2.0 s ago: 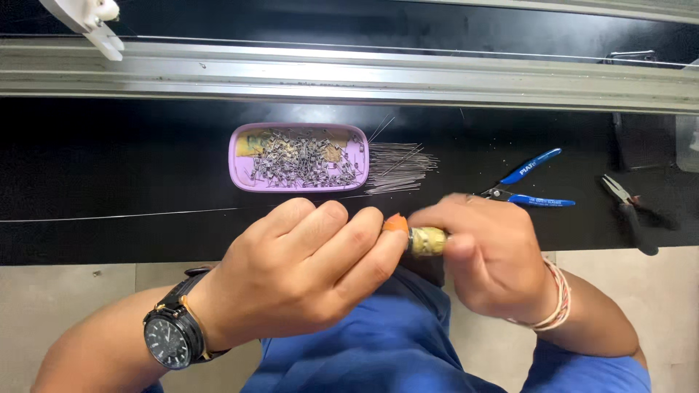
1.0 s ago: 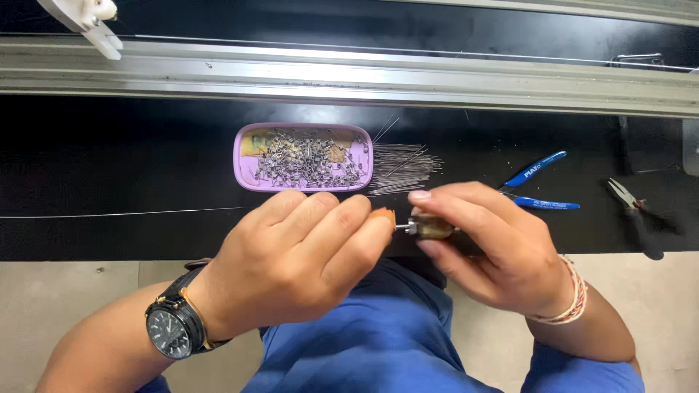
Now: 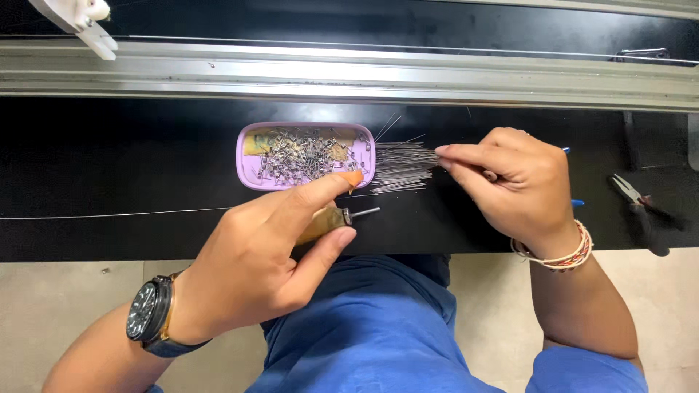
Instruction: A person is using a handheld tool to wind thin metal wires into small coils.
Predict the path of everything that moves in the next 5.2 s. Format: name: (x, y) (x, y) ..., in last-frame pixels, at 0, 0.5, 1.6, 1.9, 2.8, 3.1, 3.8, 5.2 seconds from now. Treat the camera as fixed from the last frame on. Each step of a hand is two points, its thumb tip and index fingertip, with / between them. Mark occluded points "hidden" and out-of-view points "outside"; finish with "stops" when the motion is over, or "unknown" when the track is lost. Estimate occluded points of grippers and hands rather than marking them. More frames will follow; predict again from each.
wooden-handled mandrel tool with metal pin: (325, 222) (359, 235) (400, 258) (397, 262) hidden hidden hidden (367, 254)
yellowish winding tool with metal collar: (490, 175) (508, 174) (456, 253) (432, 260) (430, 245) (429, 239) (428, 232) hidden
thin metal wire: hidden hidden (406, 216) (412, 223) (407, 250) (404, 234) (402, 235) hidden
left hand: (343, 234)/(351, 180) (386, 259)/(373, 180) (396, 270)/(402, 240) (401, 276)/(407, 243) (396, 232)/(385, 236) (390, 235)/(389, 222) (393, 236)/(388, 229) (390, 279)/(402, 221)
right hand: (446, 155)/(441, 150) (448, 154)/(448, 149) (455, 261)/(455, 234) (442, 283)/(438, 240) (447, 257)/(423, 227) (436, 261)/(418, 259) (454, 244)/(419, 225) (463, 183)/(449, 196)

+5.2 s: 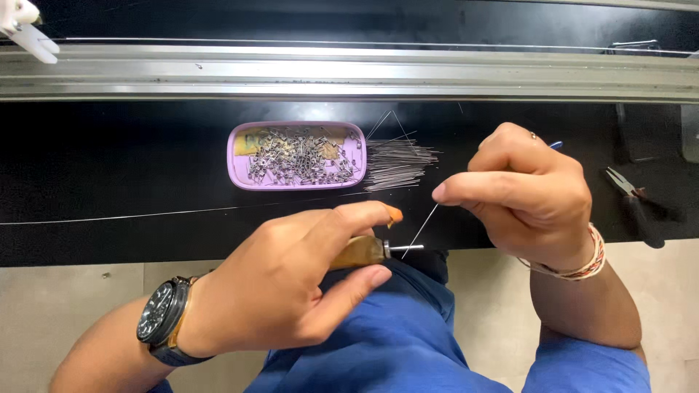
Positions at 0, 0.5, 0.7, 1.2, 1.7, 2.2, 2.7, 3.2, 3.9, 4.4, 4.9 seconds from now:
wooden-handled mandrel tool with metal pin: (358, 252) (395, 275) (392, 260) (382, 264) (375, 246) (370, 228) hidden hidden (264, 184) (327, 232) (378, 266)
yellowish winding tool with metal collar: hidden hidden (457, 237) (424, 256) (430, 248) (425, 232) (423, 230) (419, 228) (447, 174) (448, 194) (449, 220)
thin metal wire: (421, 230) (412, 239) (396, 219) (395, 224) (389, 223) (389, 207) (403, 230) (391, 229) hidden hidden hidden
left hand: (382, 277)/(392, 218) (398, 290)/(409, 260) (390, 274)/(397, 240) (389, 278)/(392, 243) (399, 253)/(398, 241) (391, 237)/(384, 229) (392, 230)/(389, 219) (382, 226)/(376, 222) (255, 185)/(310, 152) (353, 248)/(354, 191) (391, 288)/(410, 242)
right hand: (454, 179)/(440, 193) (430, 205)/(416, 213) (450, 248)/(470, 237) (435, 270)/(435, 260) (456, 244)/(454, 270) (451, 240)/(416, 215) (456, 233)/(409, 224) (435, 243)/(414, 207) (425, 164)/(422, 165) (441, 155)/(440, 148) (438, 198)/(418, 215)

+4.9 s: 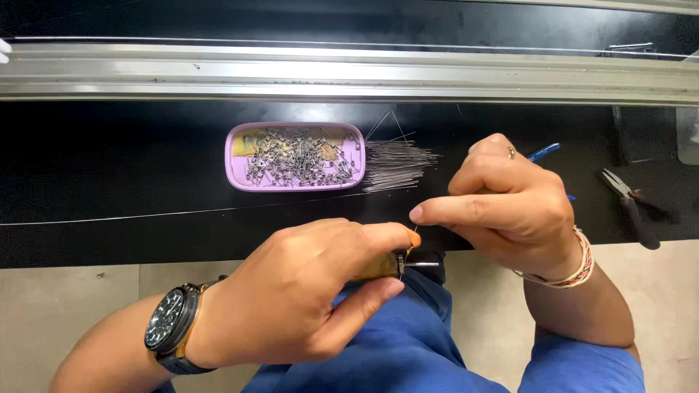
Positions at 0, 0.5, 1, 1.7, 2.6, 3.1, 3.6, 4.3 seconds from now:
wooden-handled mandrel tool with metal pin: (380, 265) (388, 261) (372, 264) (371, 228) (326, 208) (304, 198) (300, 202) (376, 272)
yellowish winding tool with metal collar: (449, 220) (451, 254) (423, 258) (424, 234) (422, 229) (449, 176) (465, 182) hidden
thin metal wire: (411, 246) (398, 216) (399, 239) (390, 203) (395, 233) hidden hidden hidden
left hand: (393, 288)/(412, 242) (389, 276)/(398, 242) (386, 281)/(389, 246) (388, 239)/(393, 221) (388, 230)/(384, 220) (308, 195)/(332, 193) (306, 204)/(314, 159) (394, 297)/(412, 243)
right hand: (439, 198)/(420, 215) (455, 270)/(450, 233) (426, 267)/(429, 271) (452, 241)/(412, 218) (447, 243)/(414, 211) (429, 178)/(425, 162) (431, 160)/(426, 159) (444, 198)/(420, 210)

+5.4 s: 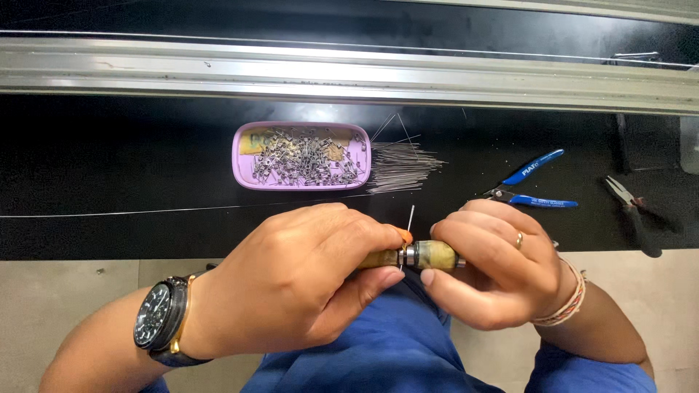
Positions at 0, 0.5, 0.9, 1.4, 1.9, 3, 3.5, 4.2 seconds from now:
wooden-handled mandrel tool with metal pin: (380, 259) hidden hidden hidden (388, 217) (347, 253) (397, 276) (390, 264)
yellowish winding tool with metal collar: (434, 255) (417, 243) (430, 227) (430, 232) (434, 213) (511, 194) (478, 220) (430, 257)
thin metal wire: (410, 226) (396, 204) (409, 226) (398, 218) (386, 210) hidden hidden hidden
thin metal wire: hidden hidden hidden hidden hidden (425, 213) (423, 236) (404, 226)
left hand: (394, 277)/(400, 238) (386, 235)/(394, 221) (393, 226)/(394, 217) (390, 232)/(393, 221) (373, 224)/(372, 209) (371, 272)/(381, 219) (406, 293)/(415, 257) (396, 282)/(400, 240)
right hand: (426, 267)/(431, 277) (429, 264)/(424, 257) (462, 238)/(413, 221) (447, 261)/(412, 202) (435, 220)/(422, 191) (461, 177)/(461, 184) (436, 203)/(430, 211) (438, 277)/(440, 259)

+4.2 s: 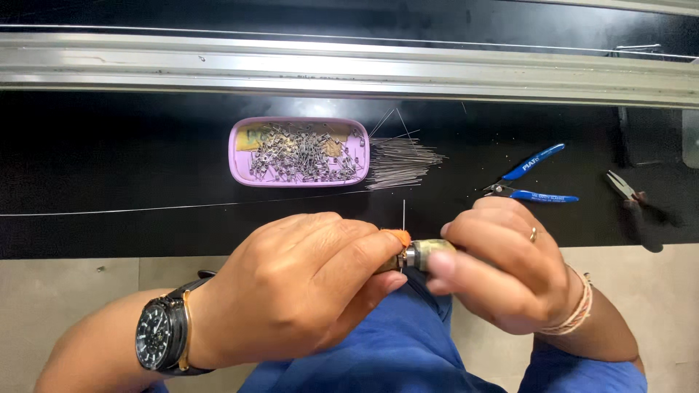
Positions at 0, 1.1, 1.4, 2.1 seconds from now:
wooden-handled mandrel tool with metal pin: (390, 262) (382, 227) (386, 225) (394, 220)
yellowish winding tool with metal collar: (430, 254) (432, 237) (425, 226) (432, 218)
thin metal wire: (404, 224) (412, 236) (407, 239) (394, 212)
left hand: (396, 281)/(400, 238) (393, 235)/(399, 224) (393, 229)/(395, 212) (381, 225)/(380, 210)
right hand: (438, 274)/(440, 256) (470, 236)/(425, 251) (445, 245)/(424, 234) (430, 235)/(430, 185)

